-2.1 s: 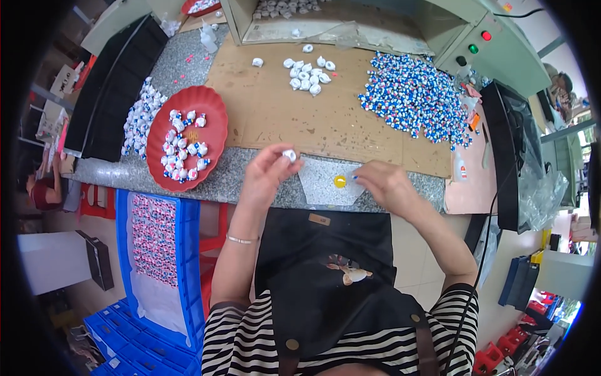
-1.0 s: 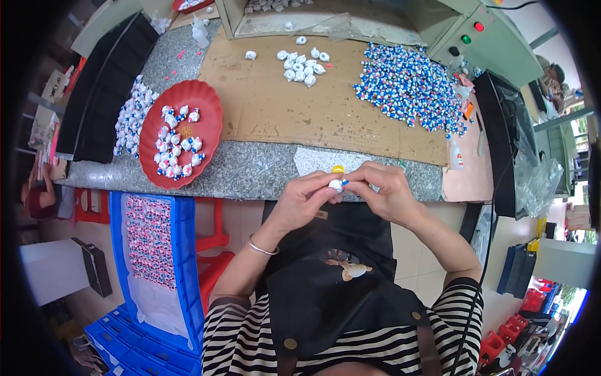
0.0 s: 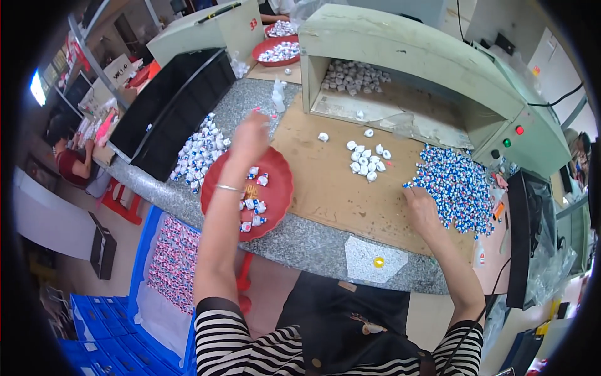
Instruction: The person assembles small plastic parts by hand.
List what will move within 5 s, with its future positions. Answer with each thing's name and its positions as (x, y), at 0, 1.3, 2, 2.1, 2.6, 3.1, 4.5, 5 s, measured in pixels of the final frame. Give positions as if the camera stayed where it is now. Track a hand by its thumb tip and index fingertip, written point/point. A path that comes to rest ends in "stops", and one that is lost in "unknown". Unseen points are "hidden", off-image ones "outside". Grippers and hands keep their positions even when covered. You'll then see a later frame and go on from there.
white plastic figure head: (323, 137) (352, 264) (374, 276) (370, 273) (209, 137) hidden hidden hidden
small blue figure body: (407, 186) (379, 255) (379, 274) (374, 272) (213, 136) hidden hidden hidden
white plastic figure head: (351, 145) (351, 145) (351, 145) (351, 145) (351, 145) (349, 145) (348, 264) (377, 275)
small blue figure body: hidden hidden hidden hidden (401, 184) (404, 213) (376, 255) (383, 269)
left hand: (263, 131)/(266, 121) (350, 272)/(354, 256) (370, 271)/(382, 268) (366, 270)/(378, 267) (209, 143)/(208, 133) (340, 147)/(347, 139) (347, 270)/(351, 252) (371, 276)/(376, 264)
right hand: (411, 203)/(409, 201) (386, 268)/(381, 260) (380, 277)/(379, 274) (375, 276)/(373, 272) (406, 190)/(404, 187) (409, 220)/(406, 213) (384, 262)/(380, 257) (386, 272)/(382, 267)

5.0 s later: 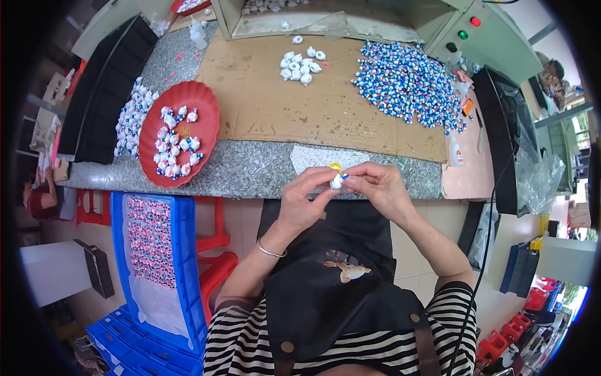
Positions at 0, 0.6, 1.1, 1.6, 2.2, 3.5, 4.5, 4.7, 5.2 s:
white plastic figure head: (336, 182) (283, 143) hidden hidden hidden hidden hidden hidden hidden
small blue figure body: (345, 177) (297, 144) hidden hidden hidden hidden hidden hidden hidden
white plastic figure head: (285, 73) (285, 73) (285, 73) (286, 73) (292, 172) (331, 174) hidden hidden hidden
small blue figure body: hidden hidden hidden (373, 137) (349, 164) (337, 172) hidden hidden hidden
white plastic figure head: hidden hidden hidden hidden hidden hidden (291, 59) (291, 60) (280, 163)
small blue figure body: hidden hidden hidden hidden hidden hidden (370, 131) (375, 140) (341, 169)
left hand: (334, 188)/(335, 172) (285, 150)/(290, 136) (168, 81)/(160, 67) (284, 79)/(286, 69) (292, 183)/(291, 163) (327, 174)/(339, 171) (288, 63)/(290, 56) (286, 67)/(290, 60) (278, 165)/(283, 151)
right hand: (349, 179)/(344, 175) (322, 154)/(316, 146) (362, 90)/(359, 89) (375, 140)/(375, 133) (357, 169)/(352, 162) (341, 178)/(336, 170) (376, 134)/(375, 131) (377, 146)/(376, 143) (349, 175)/(345, 169)

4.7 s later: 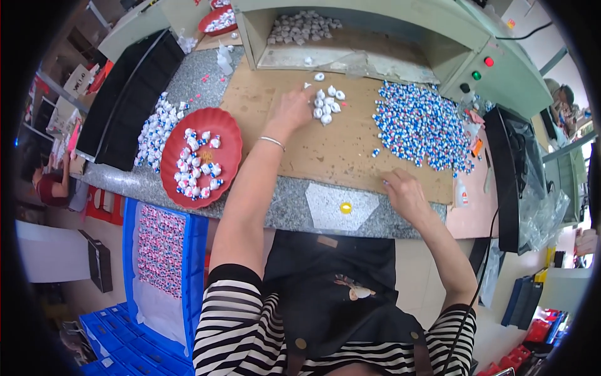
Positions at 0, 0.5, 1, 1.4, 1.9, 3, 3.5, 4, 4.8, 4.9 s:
white plastic figure head: (311, 98) (295, 201) (311, 212) (338, 217) (341, 214) hidden hidden hidden hidden hidden
small blue figure body: (385, 182) (351, 210) (346, 204) (345, 213) (346, 213) hidden hidden hidden hidden hidden
white plastic figure head: hidden (306, 98) (306, 98) (306, 98) (306, 98) hidden (262, 149) (259, 179) (302, 209) (303, 207)
small blue figure body: hidden hidden hidden hidden hidden hidden hidden hidden (381, 178) (370, 191)
left hand: (306, 105)/(311, 98) (293, 203)/(299, 190) (314, 222)/(314, 204) (334, 222)/(333, 207) (338, 216)/(349, 211) (320, 97)/(320, 99) (279, 154)/(272, 146) (272, 190)/(266, 176) (304, 215)/(303, 197) (306, 214)/(305, 196)
right hand: (387, 188)/(386, 185) (358, 215)/(355, 210) (354, 212)/(351, 207) (351, 215)/(347, 210) (348, 219)/(345, 212) (396, 176)/(392, 168) (364, 133)/(362, 122) (332, 160)/(317, 130) (385, 182)/(387, 182) (376, 194)/(375, 190)

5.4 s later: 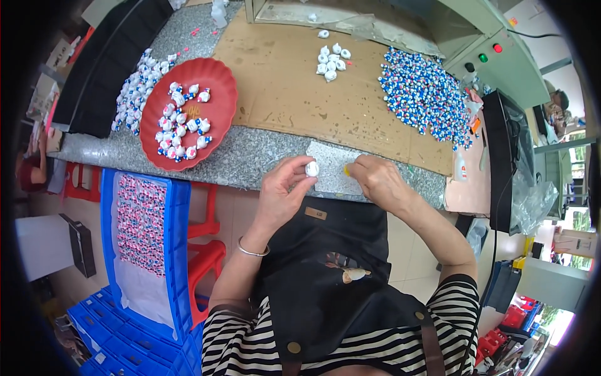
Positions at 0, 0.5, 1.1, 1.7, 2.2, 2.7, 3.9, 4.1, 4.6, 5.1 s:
white plastic figure head: (312, 168) (350, 177) (355, 178) (314, 105) hidden hidden hidden hidden hidden hidden
small blue figure body: (348, 167) (353, 173) (356, 177) (315, 109) hidden hidden hidden hidden hidden hidden
white plastic figure head: (321, 69) (321, 69) (321, 69) (321, 69) (321, 69) (320, 68) (320, 178) (334, 179) (342, 188) (166, 56)
small blue figure body: hidden hidden hidden hidden hidden (386, 144) (350, 167) (354, 172) (349, 188) (173, 54)
left hand: (313, 179)/(313, 163) (337, 184)/(341, 165) (342, 174)/(351, 166) (307, 121)/(312, 106) (241, 51)/(243, 37) (322, 76)/(324, 66) (323, 189)/(322, 171) (333, 186)/(332, 170) (339, 189)/(350, 184) (166, 60)/(165, 47)
right hand: (362, 177)/(350, 168) (360, 176)/(356, 172) (357, 182)/(357, 172) (363, 135)/(361, 125) (388, 107)/(387, 102) (389, 148)/(388, 142) (360, 174)/(354, 166) (359, 177)/(355, 173) (351, 193)/(348, 188) (394, 117)/(389, 110)

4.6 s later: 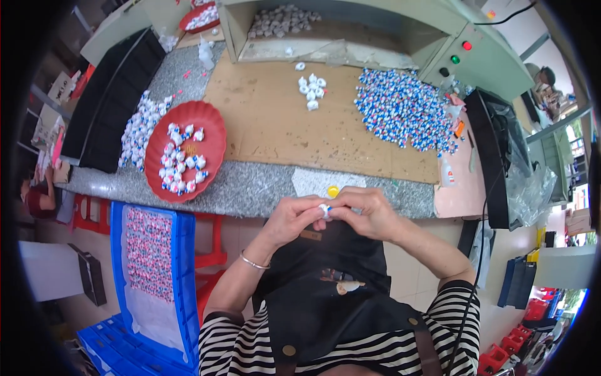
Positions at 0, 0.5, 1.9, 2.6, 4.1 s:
white plastic figure head: (323, 210) (162, 100) hidden hidden hidden
small blue figure body: (330, 209) (167, 98) hidden hidden hidden
white plastic figure head: (313, 104) (313, 104) (291, 201) (334, 207) hidden
small blue figure body: hidden (365, 129) (332, 189) (342, 205) hidden
white plastic figure head: hidden hidden (310, 96) (310, 96) (312, 118)
left hand: (322, 211)/(333, 206) (162, 105)/(160, 92) (298, 210)/(295, 191) (331, 214)/(339, 197) (319, 125)/(319, 112)
right hand: (332, 214)/(329, 209) (373, 136)/(367, 130) (343, 196)/(336, 191) (347, 206)/(342, 199) (377, 164)/(376, 160)

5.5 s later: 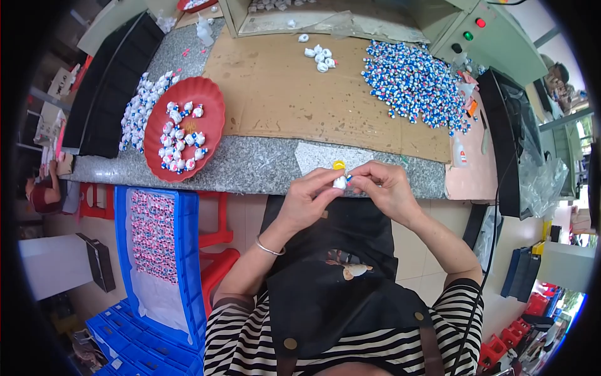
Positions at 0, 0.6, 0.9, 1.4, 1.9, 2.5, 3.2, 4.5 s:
white plastic figure head: (340, 182) (331, 165) (179, 82) hidden hidden hidden hidden hidden
small blue figure body: (348, 178) (339, 165) (184, 78) hidden hidden hidden hidden hidden
white plastic figure head: (322, 67) (322, 67) (322, 67) (325, 66) (297, 132) (311, 174) (329, 179) hidden
small blue figure body: hidden hidden (390, 114) (384, 129) (360, 158) (344, 162) (336, 179) hidden
white plastic figure head: hidden hidden hidden hidden (311, 52) (311, 52) (311, 52) (324, 82)
left hand: (337, 193)/(343, 172) (328, 167)/(338, 159) (180, 85)/(178, 75) (326, 74)/(324, 68) (296, 140)/(296, 121) (316, 184)/(312, 168) (327, 179)/(340, 172) (315, 81)/(324, 78)
right hand: (353, 182)/(350, 179) (344, 169)/(338, 163) (395, 117)/(394, 113) (387, 133)/(385, 126) (366, 163)/(363, 156) (348, 168)/(346, 160) (338, 185)/(336, 178) (382, 144)/(380, 140)

